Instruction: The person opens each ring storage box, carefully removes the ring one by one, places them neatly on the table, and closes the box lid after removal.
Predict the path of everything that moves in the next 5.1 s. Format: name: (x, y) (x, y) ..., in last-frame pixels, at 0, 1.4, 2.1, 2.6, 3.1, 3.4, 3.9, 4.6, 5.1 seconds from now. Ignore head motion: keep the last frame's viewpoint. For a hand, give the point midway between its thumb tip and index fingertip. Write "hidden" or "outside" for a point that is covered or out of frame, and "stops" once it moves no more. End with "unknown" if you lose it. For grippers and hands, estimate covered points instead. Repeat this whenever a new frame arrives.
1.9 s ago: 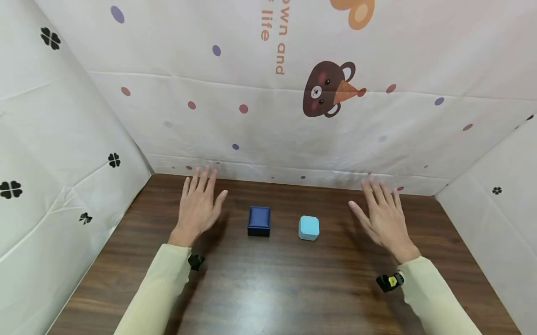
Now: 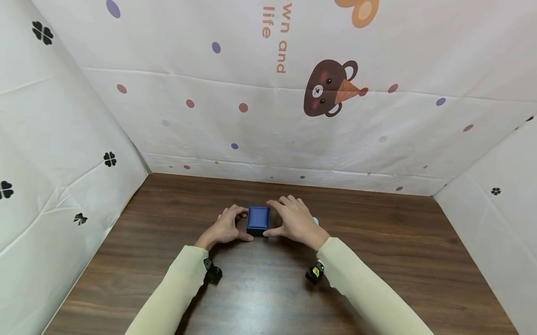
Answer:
gold ring: hidden (259, 223) (259, 223) (259, 223) (258, 223) (259, 223) (259, 236) (256, 261) (257, 260)
right hand: (266, 220) (266, 206) (270, 199) (267, 225) (260, 224) (259, 225) (260, 240) (260, 259) (267, 216)

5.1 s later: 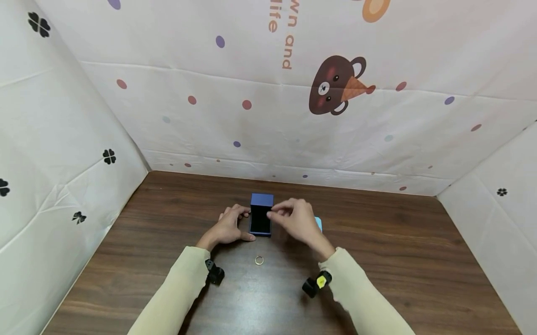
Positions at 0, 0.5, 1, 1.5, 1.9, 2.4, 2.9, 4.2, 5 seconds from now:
left hand: (255, 226) (255, 226) (255, 227) (255, 226) (255, 226) (255, 225) (271, 210) (313, 226) (312, 222)
right hand: (270, 215) (271, 200) (269, 206) (268, 218) (269, 222) (292, 218) (322, 229) (316, 234) (316, 235)

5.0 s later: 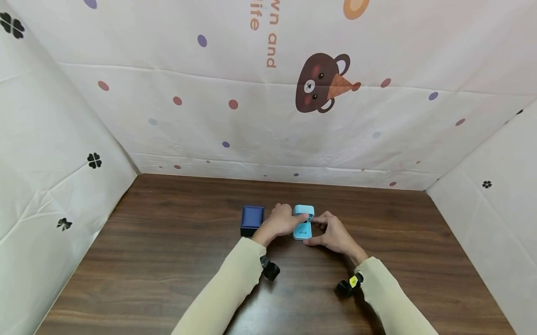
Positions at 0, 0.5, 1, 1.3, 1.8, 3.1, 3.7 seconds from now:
thin silver ring: (303, 229) (303, 229) (304, 229) (304, 229) (303, 244) (308, 266) (308, 266)
left hand: (303, 221) (304, 232) (305, 234) (306, 233) (304, 248) (303, 228) (301, 212)

